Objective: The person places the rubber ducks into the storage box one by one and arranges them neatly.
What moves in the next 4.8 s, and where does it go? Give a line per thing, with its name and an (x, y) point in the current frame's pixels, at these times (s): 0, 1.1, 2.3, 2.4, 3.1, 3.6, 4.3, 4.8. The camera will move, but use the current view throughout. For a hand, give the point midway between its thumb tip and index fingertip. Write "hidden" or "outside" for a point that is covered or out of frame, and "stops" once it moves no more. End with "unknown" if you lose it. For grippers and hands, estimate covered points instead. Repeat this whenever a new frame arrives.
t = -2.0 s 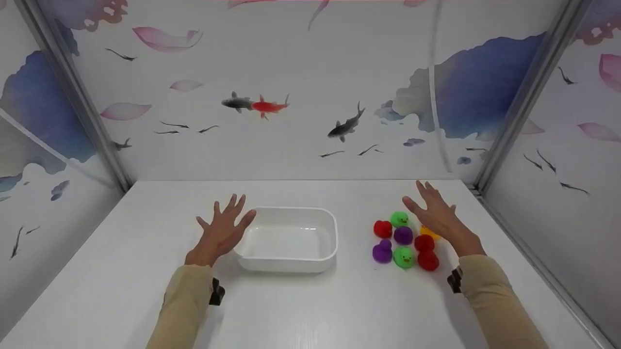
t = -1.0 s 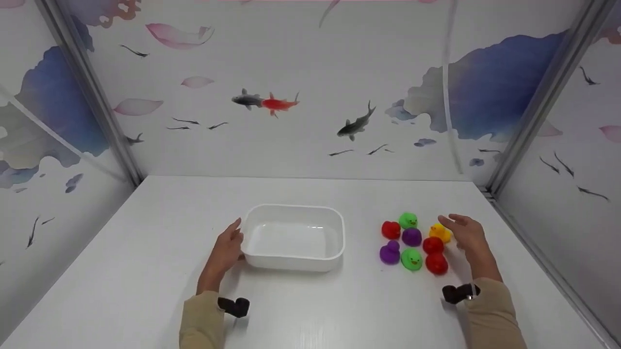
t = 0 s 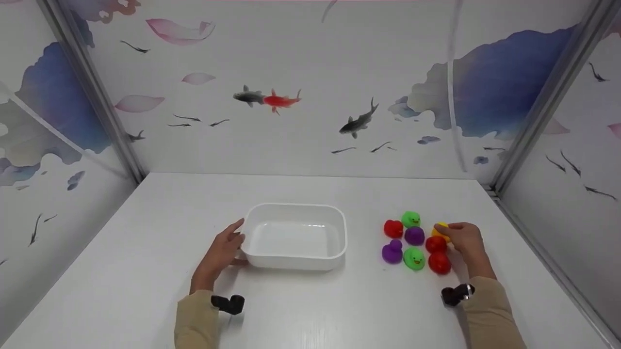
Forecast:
yellow rubber duck: (441, 232) (413, 199) (330, 184) (323, 188) (292, 209) (278, 220) (273, 229) (272, 231)
right hand: (448, 228) (417, 192) (335, 181) (328, 186) (297, 208) (283, 218) (277, 225) (276, 228)

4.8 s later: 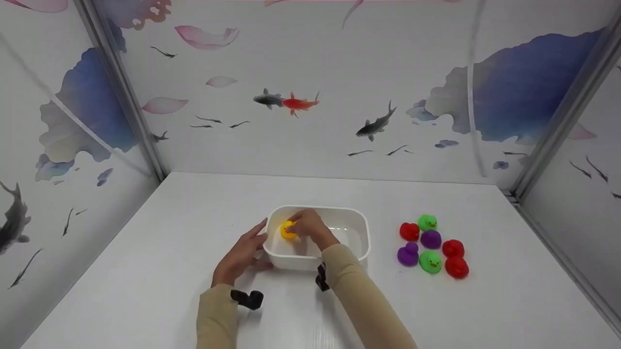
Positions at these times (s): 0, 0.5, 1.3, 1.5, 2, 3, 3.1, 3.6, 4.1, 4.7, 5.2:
green rubber duck: (428, 223) (428, 223) (428, 223) (428, 223) (428, 223) (426, 223) (427, 222) (427, 222) (428, 220) (414, 203) (390, 205)
right hand: (293, 227) (300, 216) (380, 192) (401, 192) (435, 201) (437, 215) (436, 215) (435, 220) (435, 217) (419, 199) (393, 199)

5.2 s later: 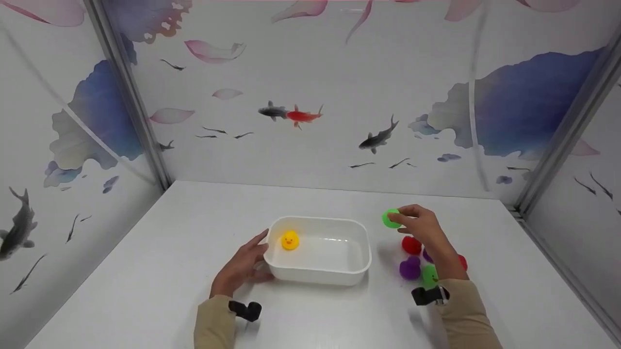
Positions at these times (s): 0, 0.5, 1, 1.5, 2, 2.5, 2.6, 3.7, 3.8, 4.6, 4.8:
green rubber duck: (392, 218) (367, 218) (338, 222) (323, 225) (312, 227) (312, 237) (311, 240) stops
right hand: (395, 212) (371, 214) (342, 219) (325, 222) (315, 224) (315, 233) (314, 235) (322, 227) (326, 226) (384, 213) (399, 211)

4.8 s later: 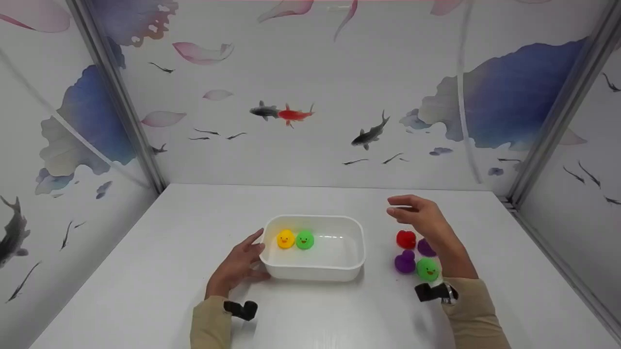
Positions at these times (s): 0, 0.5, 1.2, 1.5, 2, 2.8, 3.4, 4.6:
red rubber duck: (406, 239) (406, 239) (406, 239) (406, 239) (405, 239) (405, 236) (400, 228) (348, 224)
right hand: (392, 206) (415, 202) (418, 221) (415, 227) (411, 231) (410, 235) (404, 224) (351, 221)

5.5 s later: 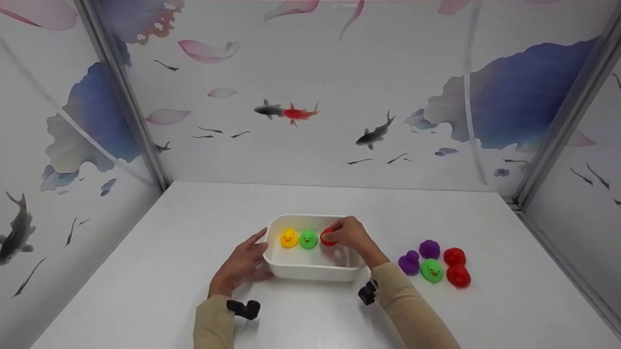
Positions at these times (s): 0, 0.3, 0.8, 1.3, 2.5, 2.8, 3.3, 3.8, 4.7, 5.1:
purple rubber duck: (430, 249) (430, 249) (430, 249) (430, 249) (430, 249) (430, 249) (430, 249) (429, 249) (425, 231) (411, 223)
right hand: (330, 236) (330, 239) (332, 233) (353, 221) (431, 209) (439, 215) (436, 232) (431, 244) (427, 227) (414, 220)

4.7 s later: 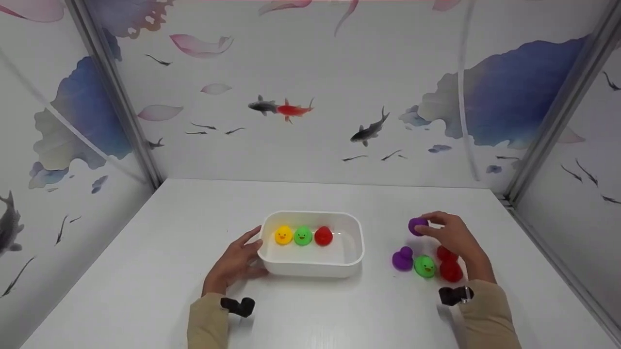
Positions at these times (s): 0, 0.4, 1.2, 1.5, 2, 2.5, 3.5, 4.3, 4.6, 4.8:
purple rubber duck: (418, 227) (405, 219) (366, 217) (352, 222) (342, 229) (340, 235) stops
right hand: (420, 223) (408, 216) (371, 216) (357, 220) (346, 228) (344, 233) (384, 228) (443, 224) (451, 233) (451, 240)

